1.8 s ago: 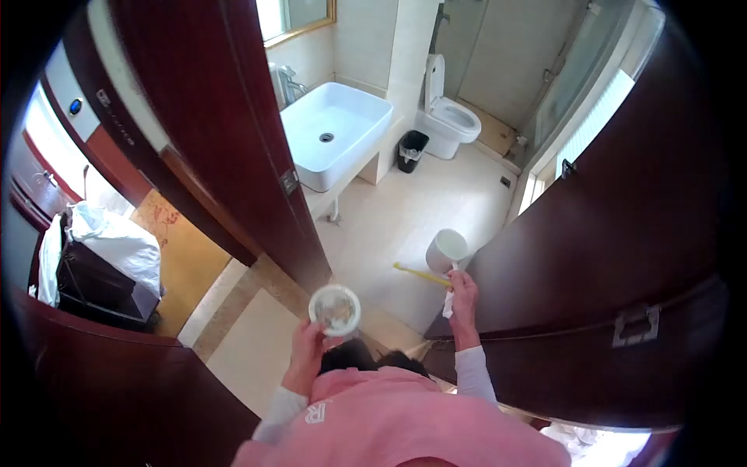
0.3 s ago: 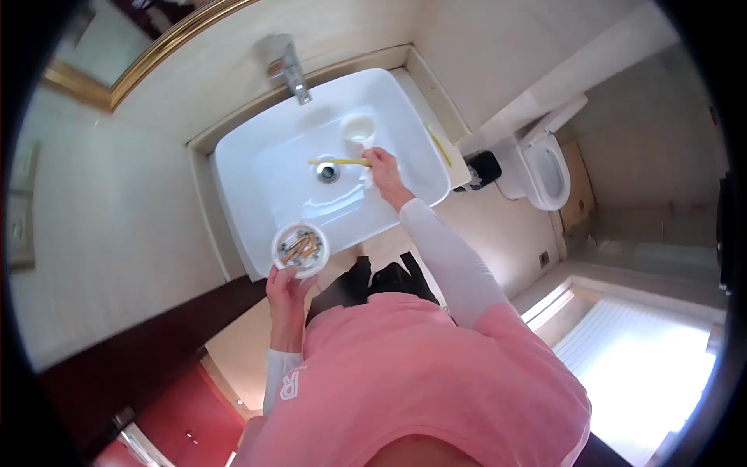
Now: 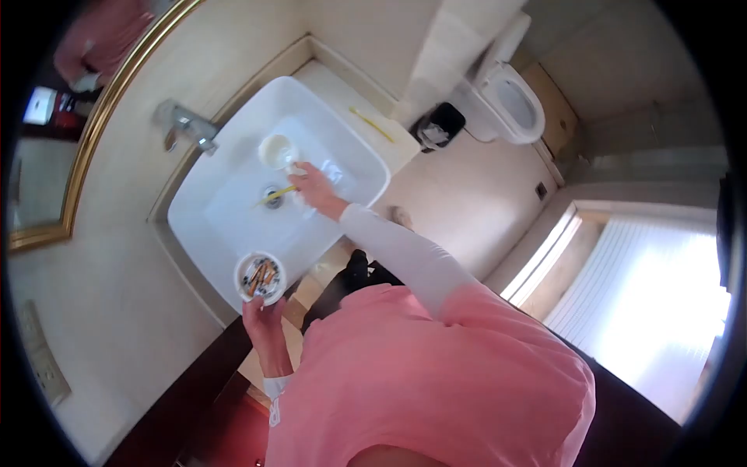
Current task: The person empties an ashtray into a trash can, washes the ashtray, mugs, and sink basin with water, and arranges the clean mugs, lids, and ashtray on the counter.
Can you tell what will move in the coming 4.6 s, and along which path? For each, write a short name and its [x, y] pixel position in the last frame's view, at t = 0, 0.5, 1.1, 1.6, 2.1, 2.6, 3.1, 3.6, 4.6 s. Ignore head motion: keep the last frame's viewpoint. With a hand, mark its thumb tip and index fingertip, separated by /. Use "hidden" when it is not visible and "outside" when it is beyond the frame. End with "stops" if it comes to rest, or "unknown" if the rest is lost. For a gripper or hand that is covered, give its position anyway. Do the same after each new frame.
round white ashtray: [260, 278] [338, 217] [371, 237] [359, 295] [439, 189] [475, 113] [455, 110] [459, 107] [461, 104]
yellow toothbrush with crumpled tissue: [286, 190] [488, 152] [486, 112] [435, 129] stops
yellow toothbrush: [372, 125] [372, 125] [372, 125] [382, 124] [472, 152] [521, 181] [476, 156] [436, 130] hidden
left hand: [258, 299]/[253, 281] [337, 237]/[327, 226] [380, 260]/[362, 248] [370, 318]/[354, 304] [439, 205]/[429, 195] [477, 109]/[463, 105] [456, 108]/[448, 104] [457, 103]/[452, 101] [464, 99]/[453, 98]
right hand: [289, 175]/[291, 171] [499, 146]/[493, 147] [491, 108]/[491, 110] [409, 145]/[416, 142] [493, 165]/[489, 164] [536, 168]/[534, 170] [496, 139]/[494, 142] [465, 120]/[463, 122] [479, 104]/[474, 112]

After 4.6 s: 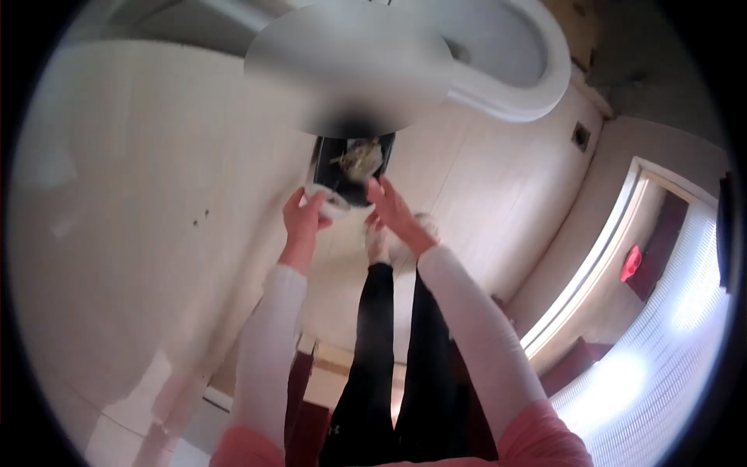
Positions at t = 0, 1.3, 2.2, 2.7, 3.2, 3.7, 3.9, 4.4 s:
round white ashtray: [328, 202] outside outside outside outside outside outside outside
small scrap of wrapper: hidden hidden hidden hidden hidden outside outside [272, 459]
left hand: [322, 192]/[308, 187] outside outside outside outside outside outside outside
right hand: [369, 181]/[380, 177] outside outside outside outside outside outside [260, 462]/[257, 458]

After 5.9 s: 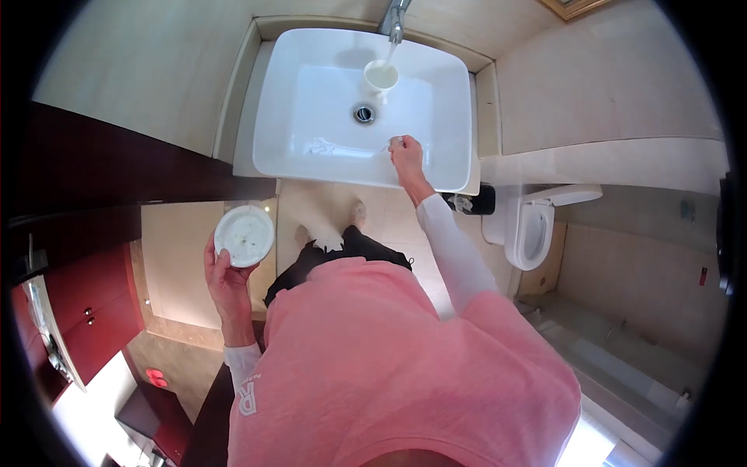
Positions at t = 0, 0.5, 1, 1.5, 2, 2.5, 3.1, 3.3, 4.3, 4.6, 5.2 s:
round white ashtray: [244, 236] [248, 240] [257, 235] [261, 246] [260, 254] [255, 248] [341, 167] [390, 139] [396, 64] [404, 47] [389, 41]
small scrap of wrapper: [394, 141] hidden hidden hidden hidden hidden [501, 188] hidden hidden hidden hidden
left hand: [223, 251]/[219, 230] [230, 255]/[226, 237] [240, 251]/[234, 233] [245, 262]/[236, 246] [246, 272]/[237, 256] [243, 268]/[232, 249] [329, 175]/[312, 154] [381, 140]/[366, 122] [387, 66]/[371, 59] [389, 49]/[380, 42] [377, 35]/[371, 32]
right hand: [391, 140]/[389, 144] [401, 139]/[401, 139] [398, 144]/[399, 146] [391, 135]/[391, 132] [310, 148]/[311, 146] [316, 152]/[318, 150] [510, 188]/[507, 191] [517, 219]/[515, 219] [463, 88]/[457, 86] [402, 67]/[404, 54] [392, 54]/[395, 48]

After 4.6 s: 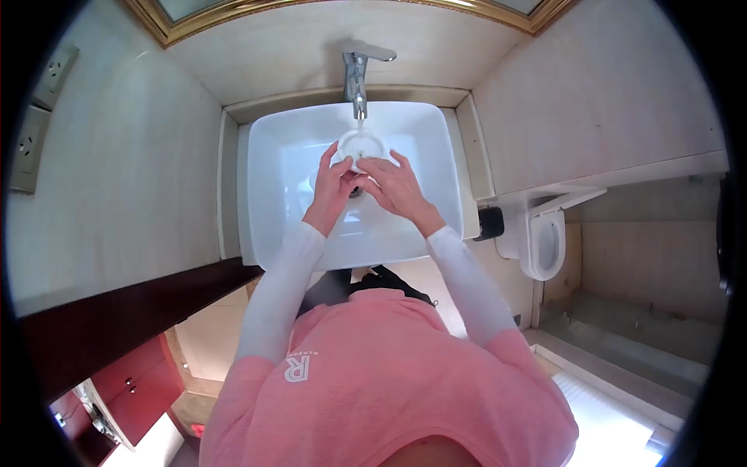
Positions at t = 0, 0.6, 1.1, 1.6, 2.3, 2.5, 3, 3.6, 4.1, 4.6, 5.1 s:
round white ashtray: [362, 152] [348, 142] [355, 142] [307, 160] [346, 191] [354, 190] [352, 182] [356, 186] [358, 186] [350, 192] [349, 192]
left hand: [349, 158]/[340, 145] [334, 143]/[329, 132] [339, 142]/[339, 135] [302, 162]/[288, 149] [335, 199]/[326, 177] [337, 200]/[328, 176] [336, 191]/[329, 169] [343, 193]/[334, 172] [343, 192]/[335, 172] [336, 199]/[330, 179] [333, 199]/[325, 178]
right hand: [363, 183]/[363, 163] [353, 163]/[356, 149] [388, 153]/[390, 152] [366, 215]/[379, 209] [350, 188]/[369, 183] [360, 180]/[378, 175] [346, 177]/[365, 169] [347, 184]/[365, 176] [359, 186]/[370, 176] [352, 187]/[365, 182] [355, 190]/[368, 182]

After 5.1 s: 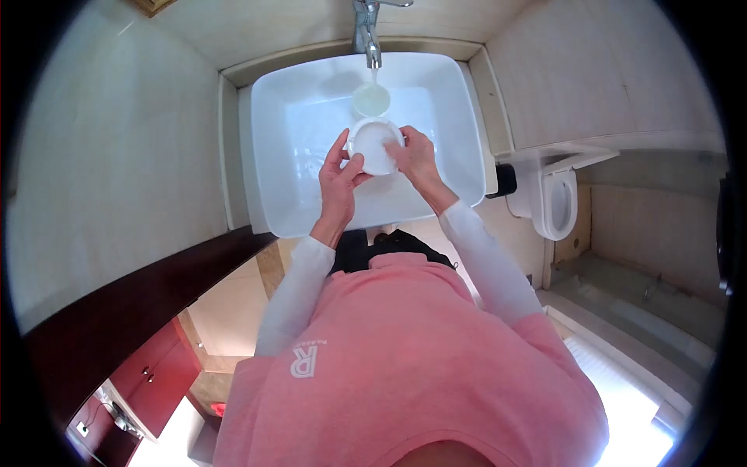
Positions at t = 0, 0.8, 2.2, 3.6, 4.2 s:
round white ashtray: [376, 146] [365, 125] [346, 132] [368, 91] [379, 89]
left hand: [359, 153]/[347, 131] [350, 134]/[340, 114] [326, 137]/[326, 124] [353, 91]/[351, 81] [356, 78]/[371, 78]
right hand: [382, 144]/[393, 136] [373, 135]/[386, 110] [383, 132]/[387, 116] [370, 92]/[377, 89] [391, 92]/[398, 82]

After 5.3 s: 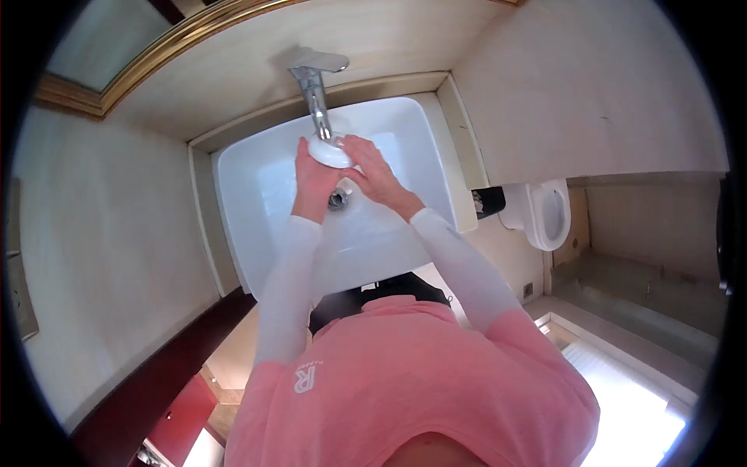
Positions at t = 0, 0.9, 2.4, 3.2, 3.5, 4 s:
round white ashtray: [330, 151] [332, 173] [244, 340] [252, 297] [247, 301] [240, 307]
white mug: hidden hidden [349, 194] [358, 195] [363, 187] [310, 226]
left hand: [306, 138]/[327, 133] [323, 185]/[311, 163] [250, 347]/[245, 341] [254, 305]/[257, 305] [250, 314]/[255, 304] [287, 221]/[290, 198]
right hand: [343, 174]/[340, 145] [340, 170]/[345, 154] [348, 204]/[354, 193] [360, 207]/[360, 194] [360, 202]/[363, 187] [310, 222]/[308, 213]

